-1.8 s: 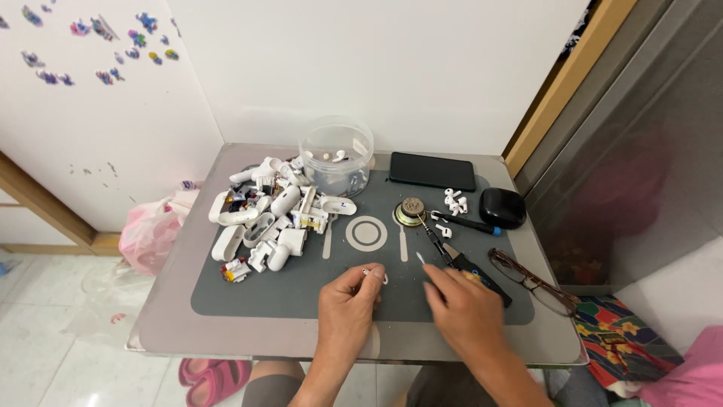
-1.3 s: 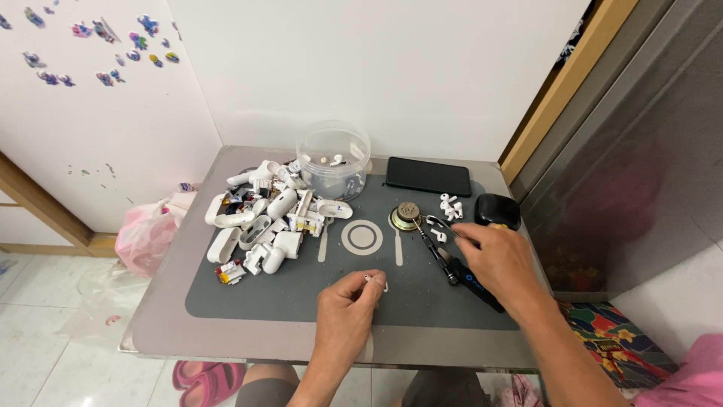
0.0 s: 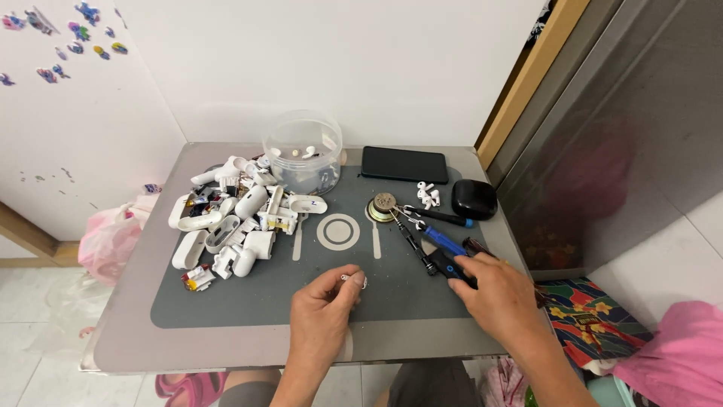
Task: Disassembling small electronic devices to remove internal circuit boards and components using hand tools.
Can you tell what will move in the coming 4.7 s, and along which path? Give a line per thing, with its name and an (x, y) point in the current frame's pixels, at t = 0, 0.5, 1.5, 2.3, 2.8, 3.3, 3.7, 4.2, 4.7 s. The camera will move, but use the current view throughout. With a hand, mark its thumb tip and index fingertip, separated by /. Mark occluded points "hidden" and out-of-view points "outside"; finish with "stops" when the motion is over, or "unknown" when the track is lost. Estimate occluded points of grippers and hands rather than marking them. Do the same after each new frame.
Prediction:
black pry tool with metal blade: (452, 269) (431, 295) (374, 287) (385, 304) (384, 301) (383, 287) (381, 286) (440, 299) (447, 293)
white earbud: (355, 279) (366, 281) (347, 275) (363, 284) (364, 284) (368, 266) (360, 274) (359, 257) (419, 182)
left hand: (358, 278)/(365, 276) (363, 273)/(374, 284) (336, 262)/(349, 274) (358, 291)/(360, 281) (361, 286)/(367, 283) (365, 273)/(361, 279) (356, 274)/(359, 279) (354, 262)/(354, 268) (409, 176)/(414, 168)
right hand: (453, 280)/(456, 257) (431, 318)/(422, 301) (372, 289)/(375, 315) (385, 308)/(403, 326) (385, 303)/(401, 319) (386, 291)/(399, 308) (379, 289)/(399, 309) (433, 291)/(434, 321) (437, 287)/(433, 307)

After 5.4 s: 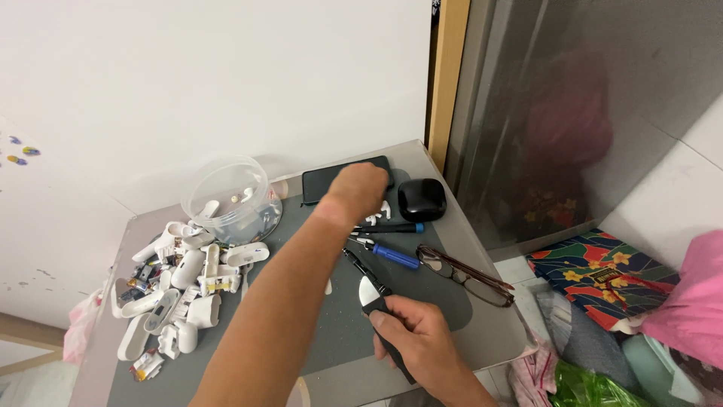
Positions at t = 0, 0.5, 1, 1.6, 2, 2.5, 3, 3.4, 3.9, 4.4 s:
black pry tool with metal blade: (383, 322) (353, 319) (329, 343) (325, 339) (327, 338) (325, 338) (324, 341) stops
left hand: (377, 200)/(373, 198) (304, 322)/(303, 315) (296, 335)/(303, 334) (302, 333)/(307, 332) (303, 332)/(306, 337) (303, 330)/(308, 331) (304, 333)/(307, 339) stops
right hand: (374, 315)/(369, 334) (348, 327)/(372, 346) (329, 346)/(356, 363) (327, 342)/(344, 365) (331, 342)/(347, 365) (328, 341)/(348, 364) (327, 344)/(347, 369) (327, 344)/(346, 371) (325, 343)/(345, 370) (322, 344)/(340, 367)

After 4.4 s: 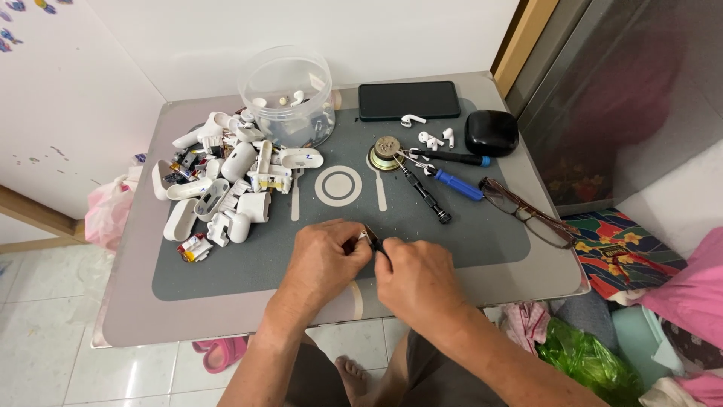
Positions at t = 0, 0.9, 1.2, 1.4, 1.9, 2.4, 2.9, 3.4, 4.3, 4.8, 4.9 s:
black pry tool with metal blade: (380, 249) (385, 249) (381, 243) (386, 246) (385, 252) (391, 249) (383, 245) (386, 240) (407, 224) (403, 236) (399, 238)
white earbud: (363, 236) (369, 243) (372, 232) (370, 234) (369, 237) (364, 239) (366, 233) (369, 229) (372, 222) (375, 227) (375, 228)
left hand: (362, 239)/(366, 246) (368, 243)/(373, 240) (366, 236)/(372, 243) (365, 235)/(370, 238) (372, 246)/(370, 234) (357, 235)/(363, 226) (365, 234)/(371, 232) (369, 228)/(371, 230) (368, 217)/(368, 221) (367, 225)/(373, 218) (369, 226)/(375, 217)
right hand: (381, 250)/(396, 273) (386, 252)/(403, 277) (385, 251)/(399, 274) (388, 251)/(405, 276) (383, 250)/(399, 275) (387, 251)/(407, 279) (384, 250)/(399, 273) (388, 245)/(403, 268) (400, 234)/(400, 261) (405, 241)/(409, 259) (398, 244)/(405, 262)

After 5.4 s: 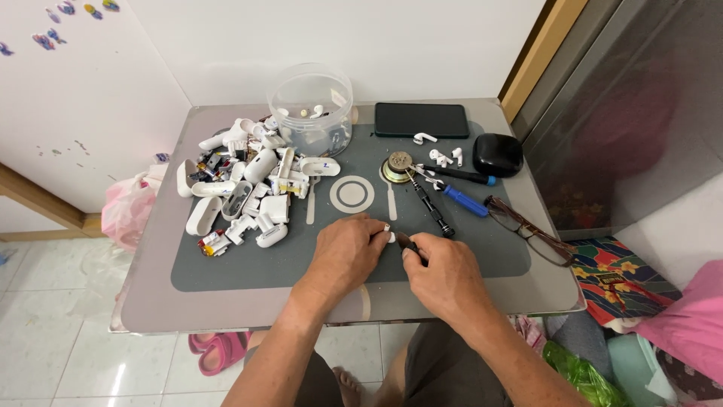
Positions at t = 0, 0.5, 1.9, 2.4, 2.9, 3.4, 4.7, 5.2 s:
black pry tool with metal blade: (412, 248) (405, 246) (419, 246) (493, 261) (499, 264) (496, 263) (505, 262) (505, 261)
white earbud: (390, 234) (387, 228) (381, 232) (396, 198) (411, 168) (424, 139) (420, 151) (420, 151)
black precision screwdriver: (432, 209) (432, 209) (432, 209) (446, 207) (579, 168) stops
white earbud: (436, 184) (436, 184) (436, 184) (436, 184) (436, 184) (436, 184) (436, 184) (411, 197)
left hand: (385, 234)/(385, 228) (384, 230)/(384, 231) (376, 230)/(383, 228) (409, 207)/(399, 212) (409, 209)/(386, 213) (443, 118)/(414, 138) (421, 172)/(418, 168) (430, 184)/(430, 190)
right hand: (411, 251)/(416, 270) (405, 247)/(412, 263) (411, 244)/(410, 252) (491, 232)/(476, 229) (497, 232)/(479, 234) (496, 231)/(475, 234) (509, 230)/(487, 229) (508, 231)/(486, 230)

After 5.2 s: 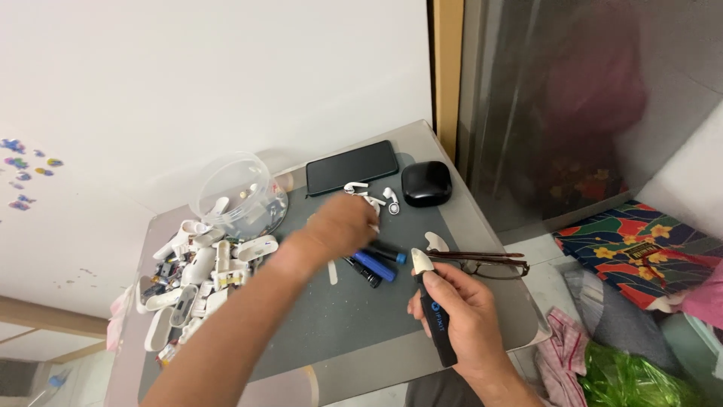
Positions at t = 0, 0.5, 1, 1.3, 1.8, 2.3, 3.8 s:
black pry tool with metal blade: (435, 309) (434, 312) (435, 311) (433, 312) (432, 311) (430, 314) (318, 340)
white earbud: (341, 256) (316, 279) stops
white earbud: (390, 194) (390, 194) (390, 194) (390, 194) (350, 174) hidden (284, 296)
left hand: (365, 233)/(369, 237) (317, 286)/(328, 278) (374, 212)/(382, 207) (372, 204)/(384, 202) (336, 182)/(347, 183) (306, 247)/(301, 263) (302, 355)/(311, 357)
right hand: (429, 275)/(411, 277) (427, 278)/(410, 281) (429, 276)/(411, 278) (426, 277)/(410, 280) (425, 279)/(407, 281) (423, 282)/(407, 285) (314, 344)/(339, 359)

